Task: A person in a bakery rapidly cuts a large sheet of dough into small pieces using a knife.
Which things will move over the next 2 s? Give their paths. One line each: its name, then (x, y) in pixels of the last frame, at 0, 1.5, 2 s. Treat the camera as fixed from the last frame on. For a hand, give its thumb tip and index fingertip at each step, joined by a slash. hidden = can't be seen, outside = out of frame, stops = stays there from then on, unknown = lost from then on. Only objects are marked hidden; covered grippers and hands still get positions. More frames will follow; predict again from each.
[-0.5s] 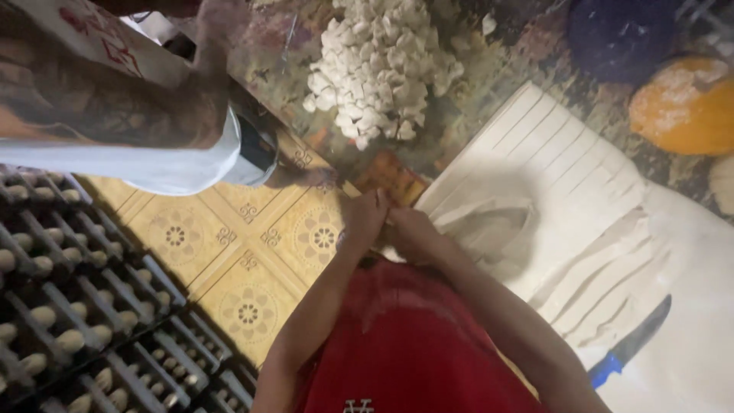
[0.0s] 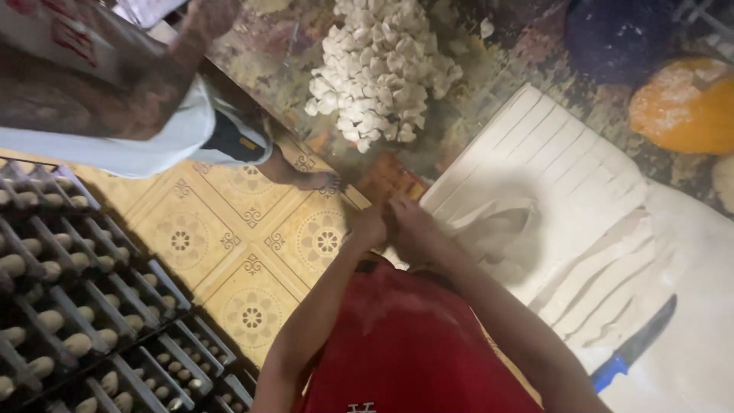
left hand: (397, 216)/(394, 201) (402, 167)/(398, 165) (396, 191)/(390, 196)
right hand: (385, 233)/(388, 210) (399, 217)/(410, 210) (408, 244)/(406, 234)

